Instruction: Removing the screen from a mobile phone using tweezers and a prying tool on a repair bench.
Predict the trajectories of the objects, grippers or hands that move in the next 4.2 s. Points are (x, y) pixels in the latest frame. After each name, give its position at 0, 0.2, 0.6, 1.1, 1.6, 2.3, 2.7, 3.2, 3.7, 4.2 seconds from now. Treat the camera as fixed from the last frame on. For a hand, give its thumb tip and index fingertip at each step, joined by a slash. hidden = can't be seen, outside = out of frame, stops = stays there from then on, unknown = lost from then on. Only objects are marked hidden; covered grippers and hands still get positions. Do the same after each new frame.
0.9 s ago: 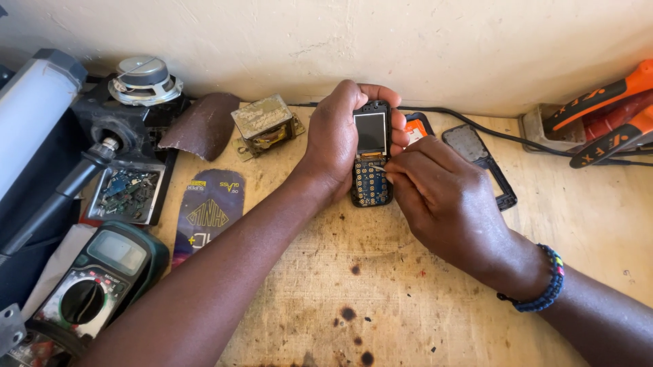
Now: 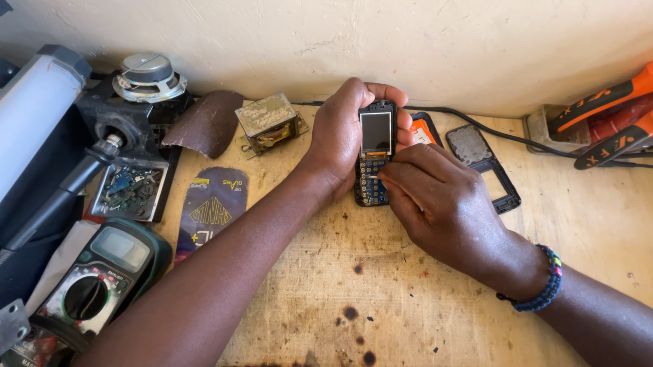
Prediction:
metal tweezers: (377, 177) (376, 179) (378, 182) (377, 181) (377, 184) (379, 192) (380, 193) stops
right hand: (385, 177)/(380, 172) (384, 179)/(379, 174) (386, 181)/(380, 176) (384, 182)/(378, 179) (393, 182)/(378, 184) (392, 188)/(376, 190) (394, 188)/(376, 190) (396, 189)/(379, 196) stops

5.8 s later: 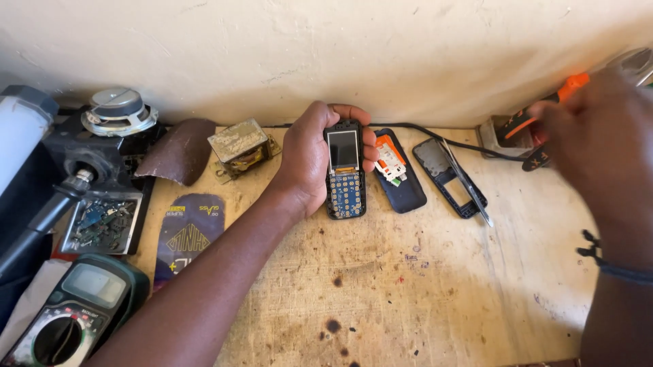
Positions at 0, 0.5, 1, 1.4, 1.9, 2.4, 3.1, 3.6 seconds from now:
green toothbrush: hidden hidden (470, 147) (412, 167) (404, 172) (400, 167) (405, 170) (411, 165)

